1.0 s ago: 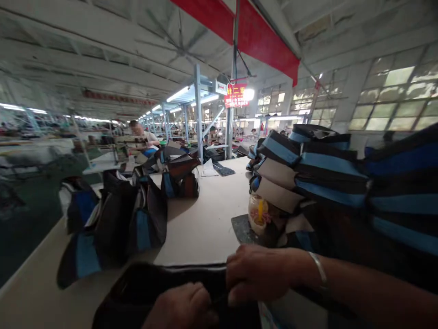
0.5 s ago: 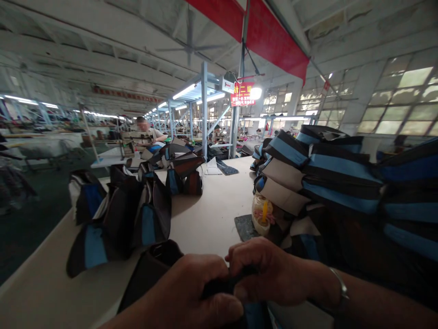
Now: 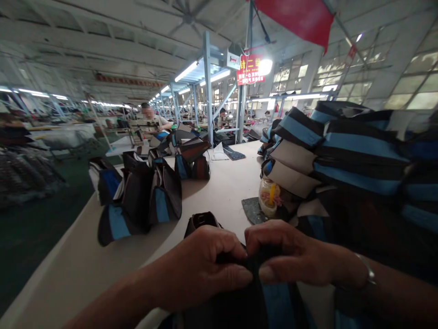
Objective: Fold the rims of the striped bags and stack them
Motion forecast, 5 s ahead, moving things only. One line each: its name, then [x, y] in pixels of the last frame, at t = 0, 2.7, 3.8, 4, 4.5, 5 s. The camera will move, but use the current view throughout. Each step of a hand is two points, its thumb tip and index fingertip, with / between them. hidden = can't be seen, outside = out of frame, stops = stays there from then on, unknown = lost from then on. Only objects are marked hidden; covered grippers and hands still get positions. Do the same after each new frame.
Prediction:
black bag with blue stripe: [236, 288] [225, 305] [222, 318] [226, 314] [233, 313] [234, 309]
left hand: [251, 280]/[238, 278] [223, 283]/[219, 293] [211, 308]/[201, 324] [221, 293]/[202, 315] [224, 297]/[209, 317] [215, 296]/[208, 311]
right hand: [262, 286]/[259, 273] [237, 266]/[244, 274] [224, 302]/[223, 290] [224, 298]/[223, 287] [232, 303]/[224, 278] [232, 283]/[227, 268]

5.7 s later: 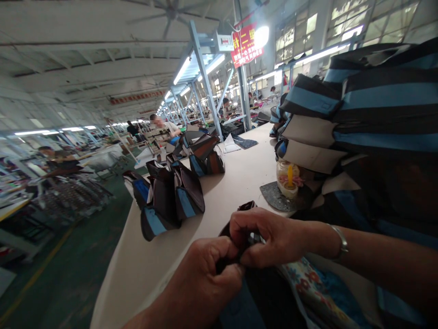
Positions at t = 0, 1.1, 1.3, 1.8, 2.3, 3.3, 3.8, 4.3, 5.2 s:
black bag with blue stripe: [257, 279] [259, 280] [262, 282] [261, 281] [262, 281] [262, 281] [261, 281] [263, 280] [265, 282]
left hand: [239, 268]/[231, 280] [240, 269]/[238, 279] [239, 275]/[237, 282] [240, 270]/[235, 285] [238, 273]/[236, 288] [242, 267]/[234, 286] [243, 265]/[230, 287] [237, 260]/[231, 284] [250, 264]/[240, 287]
right hand: [246, 267]/[241, 249] [253, 266]/[243, 247] [257, 260]/[242, 249] [254, 273]/[243, 248] [256, 269]/[248, 256] [252, 266]/[248, 257] [257, 258]/[253, 257] [252, 262]/[249, 253] [256, 256]/[260, 261]

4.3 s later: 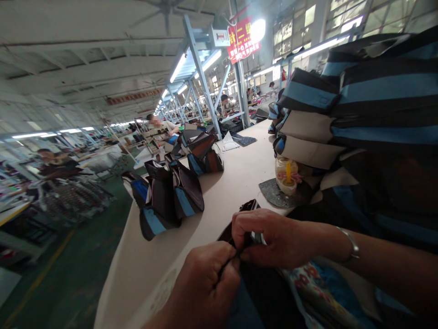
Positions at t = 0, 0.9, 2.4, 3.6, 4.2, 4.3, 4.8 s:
black bag with blue stripe: [259, 279] [260, 281] [256, 278] [255, 279] [259, 280] [258, 279] [242, 279]
left hand: [233, 259]/[226, 283] [245, 264]/[235, 286] [252, 266]/[245, 283] [250, 270]/[248, 285] [251, 272]/[241, 288] [252, 273]/[237, 290] [223, 246]/[231, 275]
right hand: [247, 261]/[244, 253] [250, 256]/[255, 261] [261, 256]/[249, 253] [258, 264]/[263, 264] [250, 240]/[243, 245] [247, 261]/[252, 264] [250, 253]/[257, 256]

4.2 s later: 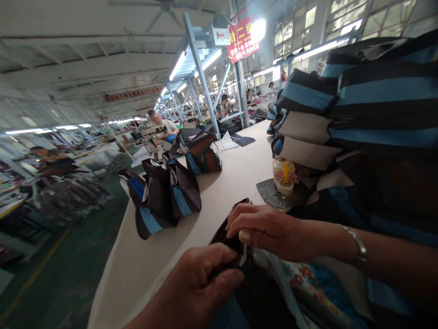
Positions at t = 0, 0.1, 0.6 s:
black bag with blue stripe: [252, 281] [251, 280] [235, 280]
left hand: [244, 273]/[234, 289] [245, 274]/[230, 291] [216, 247]/[224, 275]
right hand: [243, 241]/[236, 246] [240, 262]/[245, 265] [244, 254]/[251, 257]

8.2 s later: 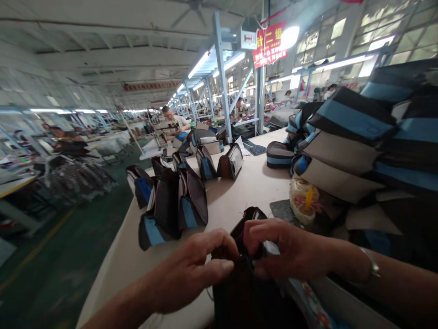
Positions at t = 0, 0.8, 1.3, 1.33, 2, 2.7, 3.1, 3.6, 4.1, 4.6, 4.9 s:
black bag with blue and brown stripes: [250, 283] [253, 278] [254, 281] [254, 281] [265, 287] [267, 281] [265, 276] [245, 278] [237, 271] [247, 276] [256, 280]
left hand: [233, 269]/[237, 267] [245, 270]/[242, 274] [242, 261]/[242, 275] [242, 260]/[241, 275] [256, 268]/[247, 283] [245, 262]/[234, 275] [253, 263]/[252, 270] [247, 256]/[240, 240] [221, 229]/[211, 237] [256, 268]/[249, 263] [267, 271]/[262, 267]
right hand: [259, 281]/[260, 265] [252, 253]/[254, 260] [262, 259]/[254, 259] [262, 258]/[254, 257] [266, 260]/[268, 269] [267, 269]/[285, 269] [265, 262]/[279, 266] [258, 262]/[259, 257] [284, 265]/[277, 250] [267, 258]/[271, 253] [279, 265]/[281, 258]

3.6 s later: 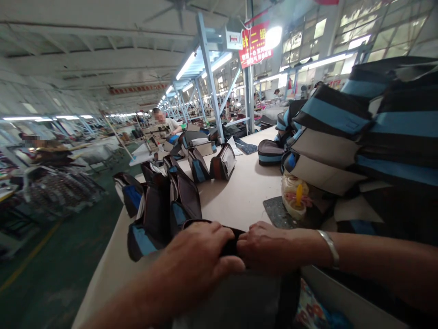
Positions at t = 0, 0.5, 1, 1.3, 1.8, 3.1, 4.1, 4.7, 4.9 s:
black bag with blue and brown stripes: [236, 283] [228, 277] [236, 282] [245, 285] [250, 286] [250, 283] [246, 286] [254, 278] [269, 281]
left hand: [236, 261]/[230, 244] [212, 234]/[202, 243] [245, 273]/[239, 268] [256, 275]/[252, 270] [259, 270]/[258, 270] [256, 268]/[256, 270] [268, 258]/[266, 279] [270, 290]/[279, 297] [247, 261]/[251, 268]
right hand: [249, 265]/[251, 260] [274, 266]/[268, 251] [256, 262]/[260, 255] [267, 268]/[271, 259] [271, 266]/[272, 266] [272, 267]/[270, 262] [283, 278]/[281, 284] [300, 313]/[284, 278] [295, 287]/[286, 262]

